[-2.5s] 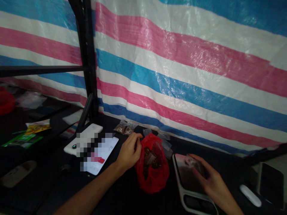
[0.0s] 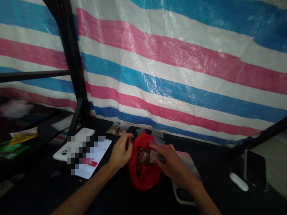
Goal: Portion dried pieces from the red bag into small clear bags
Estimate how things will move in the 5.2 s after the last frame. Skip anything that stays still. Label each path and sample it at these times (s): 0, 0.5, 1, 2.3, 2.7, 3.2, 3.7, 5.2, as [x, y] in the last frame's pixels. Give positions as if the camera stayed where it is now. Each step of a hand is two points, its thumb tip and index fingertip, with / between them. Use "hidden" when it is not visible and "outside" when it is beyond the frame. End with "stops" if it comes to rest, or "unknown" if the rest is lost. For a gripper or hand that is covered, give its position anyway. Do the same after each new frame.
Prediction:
small clear zip bag: [155, 156] [161, 157] [186, 165] [185, 164] [168, 147] [148, 149] [141, 156] [146, 156]
left hand: [130, 141]/[134, 138] [130, 141]/[134, 139] [130, 141]/[134, 139] [129, 140]/[133, 138] [138, 148]/[141, 141] [145, 154]/[146, 146] [138, 145]/[147, 149] [145, 152]/[148, 156]
right hand: [157, 159]/[148, 147] [161, 158]/[153, 147] [191, 159]/[188, 143] [181, 168]/[179, 154] [165, 151]/[166, 136] [143, 151]/[147, 135] [147, 150]/[148, 138] [147, 151]/[148, 146]

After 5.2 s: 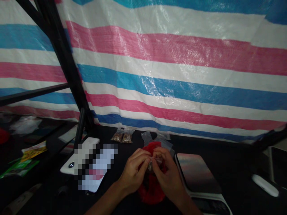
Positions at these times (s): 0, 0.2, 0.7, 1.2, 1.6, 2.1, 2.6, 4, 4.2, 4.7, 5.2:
small clear zip bag: [152, 164] [152, 163] [152, 163] [154, 164] [134, 138] stops
small clear zip bag: hidden hidden hidden hidden hidden hidden [161, 144] [138, 151] stops
small clear scoop cup: [151, 166] [151, 166] [151, 166] [151, 166] [151, 166] [151, 166] [151, 166] [156, 163] [158, 159] [159, 163] [155, 165]
red plastic bag of dried pieces: [152, 176] [152, 176] [152, 176] [152, 176] [152, 176] [149, 174] [151, 177] [151, 177] [153, 172] [155, 171] [156, 173]
left hand: [150, 159]/[155, 164] [148, 155]/[150, 160] [147, 154]/[150, 158] [151, 158]/[151, 163] [129, 136]/[130, 136] [143, 151]/[146, 148] [137, 150]/[143, 150] [141, 159]/[142, 152] [145, 154]/[143, 149] [147, 156]/[141, 149] [149, 156]/[145, 147]
right hand: [152, 158]/[153, 153] [154, 155]/[157, 148] [156, 154]/[159, 148] [157, 158]/[162, 154] [163, 151]/[161, 146] [153, 168]/[142, 164] [165, 148]/[162, 144] [160, 168]/[153, 163] [162, 163]/[154, 158] [164, 168]/[157, 161] [157, 169]/[152, 163]

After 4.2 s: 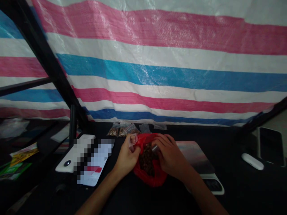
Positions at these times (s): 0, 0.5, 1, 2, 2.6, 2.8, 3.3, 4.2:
small clear zip bag: [133, 142] [135, 142] [134, 142] [142, 149] [143, 153] [142, 152] [142, 156] [144, 154]
small clear scoop cup: [155, 149] [156, 152] [152, 154] [150, 147] [150, 150] [149, 150] [150, 154] [150, 151]
left hand: [141, 145]/[140, 140] [144, 147]/[138, 140] [146, 147]/[141, 138] [141, 151]/[146, 144] [148, 156]/[150, 146] [147, 156]/[148, 145] [147, 155]/[148, 151] [145, 156]/[148, 143]
right hand: [159, 152]/[151, 148] [161, 156]/[154, 151] [155, 158]/[149, 153] [153, 151]/[150, 142] [149, 154]/[146, 140] [152, 153]/[144, 148] [150, 156]/[142, 153] [152, 157]/[143, 146]

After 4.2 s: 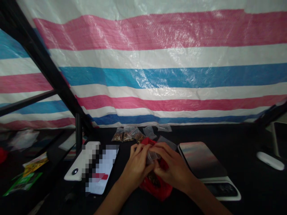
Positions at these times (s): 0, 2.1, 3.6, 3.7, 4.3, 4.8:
small clear zip bag: [149, 158] [138, 179] [150, 153] [149, 153] [147, 154] [140, 151]
small clear scoop cup: [155, 155] [162, 164] [157, 150] [155, 152] [158, 145] [159, 152]
red plastic bag of dried pieces: [156, 172] [156, 172] [156, 172] [156, 172] [156, 172] [154, 165]
left hand: [150, 160]/[152, 147] [146, 175]/[140, 171] [154, 153]/[154, 149] [154, 154]/[153, 146] [152, 150]/[150, 152] [146, 154]/[141, 151]
right hand: [158, 161]/[148, 151] [166, 170]/[162, 165] [160, 153]/[153, 147] [160, 154]/[150, 149] [162, 148]/[156, 140] [163, 155]/[155, 150]

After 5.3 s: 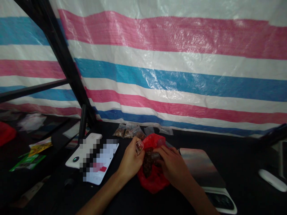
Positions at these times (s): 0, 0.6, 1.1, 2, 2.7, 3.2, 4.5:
small clear zip bag: [139, 146] [135, 145] [135, 145] [144, 152] [138, 145] [143, 152] [139, 145]
small clear scoop cup: [156, 156] [148, 164] [148, 159] [153, 149] [147, 161] [150, 162] [150, 163]
red plastic bag of dried pieces: [154, 164] [151, 166] [147, 168] stops
left hand: [143, 149]/[142, 147] [141, 146]/[138, 146] [141, 143]/[139, 144] [152, 154]/[152, 152] [144, 145]/[140, 138] [139, 153]/[147, 152] [145, 146]/[142, 143]
right hand: [161, 159]/[152, 153] [156, 165]/[146, 164] [154, 161]/[147, 156] [156, 155]/[152, 146] [150, 162]/[146, 152] [150, 165]/[146, 160] [156, 155]/[152, 152]

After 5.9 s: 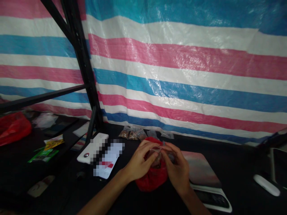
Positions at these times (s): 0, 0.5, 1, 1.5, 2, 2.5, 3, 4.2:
small clear zip bag: [155, 156] [156, 155] [159, 156] [199, 168] [201, 169] [201, 169] [200, 168] [151, 154]
left hand: [157, 154]/[161, 148] [159, 159]/[163, 147] [158, 154]/[163, 151] [143, 142]/[148, 143] [143, 142]/[146, 142] [148, 148]/[150, 146] [143, 143]/[145, 141] [140, 143]/[144, 142]
right hand: [162, 151]/[164, 144] [161, 153]/[159, 149] [163, 151]/[163, 145] [194, 153]/[189, 150] [212, 145]/[208, 144] [205, 147]/[202, 145] [193, 165]/[197, 156] [153, 154]/[147, 145]

